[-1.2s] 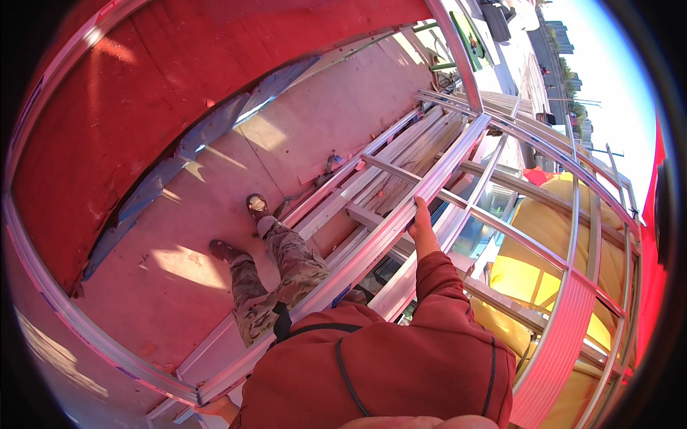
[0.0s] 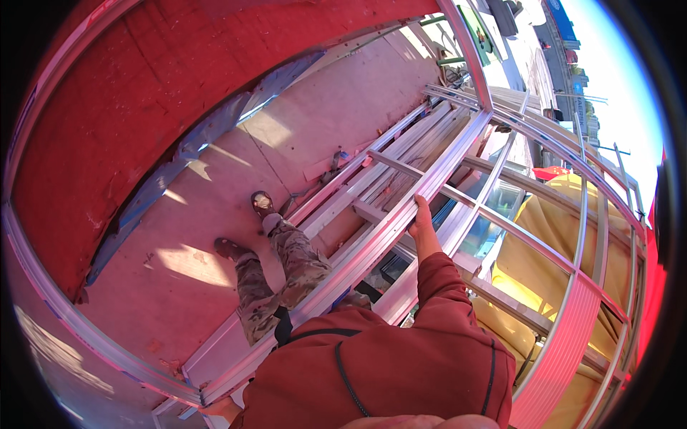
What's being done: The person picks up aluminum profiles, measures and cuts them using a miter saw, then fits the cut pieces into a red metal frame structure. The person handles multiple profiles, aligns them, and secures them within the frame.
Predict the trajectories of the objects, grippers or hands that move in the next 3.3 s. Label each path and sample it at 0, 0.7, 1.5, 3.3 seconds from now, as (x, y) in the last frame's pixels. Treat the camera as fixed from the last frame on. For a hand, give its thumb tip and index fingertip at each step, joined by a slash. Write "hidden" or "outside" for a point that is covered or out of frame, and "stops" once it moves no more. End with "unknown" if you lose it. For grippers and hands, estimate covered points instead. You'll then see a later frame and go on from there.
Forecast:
large rectangular aluminum frame: (352, 266) (350, 266) (333, 268) (267, 286)
left hand: (195, 403)/(187, 389) (193, 402)/(184, 388) (188, 395)/(182, 381) (170, 380)/(173, 357)
right hand: (416, 193)/(408, 193) (414, 190)/(409, 192) (412, 180)/(407, 180) (379, 174)/(367, 173)

